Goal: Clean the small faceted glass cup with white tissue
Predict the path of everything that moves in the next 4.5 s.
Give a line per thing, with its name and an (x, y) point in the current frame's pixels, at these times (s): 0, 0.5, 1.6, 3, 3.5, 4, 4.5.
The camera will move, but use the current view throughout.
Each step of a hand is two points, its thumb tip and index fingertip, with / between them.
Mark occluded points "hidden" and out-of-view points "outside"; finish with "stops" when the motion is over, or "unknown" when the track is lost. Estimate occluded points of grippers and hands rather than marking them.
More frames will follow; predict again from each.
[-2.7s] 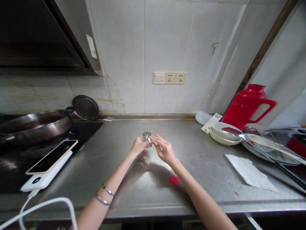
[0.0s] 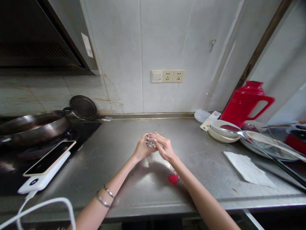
small white tissue: (149, 136) (148, 136) (155, 136) (158, 129) (156, 135) (150, 144) (156, 138)
left hand: (158, 150)/(151, 135) (156, 148)/(151, 136) (157, 141)/(152, 136) (156, 141)/(151, 137) (154, 140)/(149, 136) (152, 143)/(147, 137) (154, 140)/(150, 137)
right hand: (155, 141)/(147, 139) (154, 143)/(146, 137) (157, 137)/(151, 135) (160, 133)/(155, 128) (157, 137)/(150, 134) (153, 144)/(144, 140) (157, 137)/(152, 139)

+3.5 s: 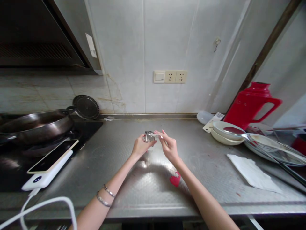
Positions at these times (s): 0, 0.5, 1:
small white tissue: (159, 135) (152, 145) (158, 139)
right hand: (160, 138)/(153, 134) (155, 145)/(147, 141) (159, 138)/(154, 140)

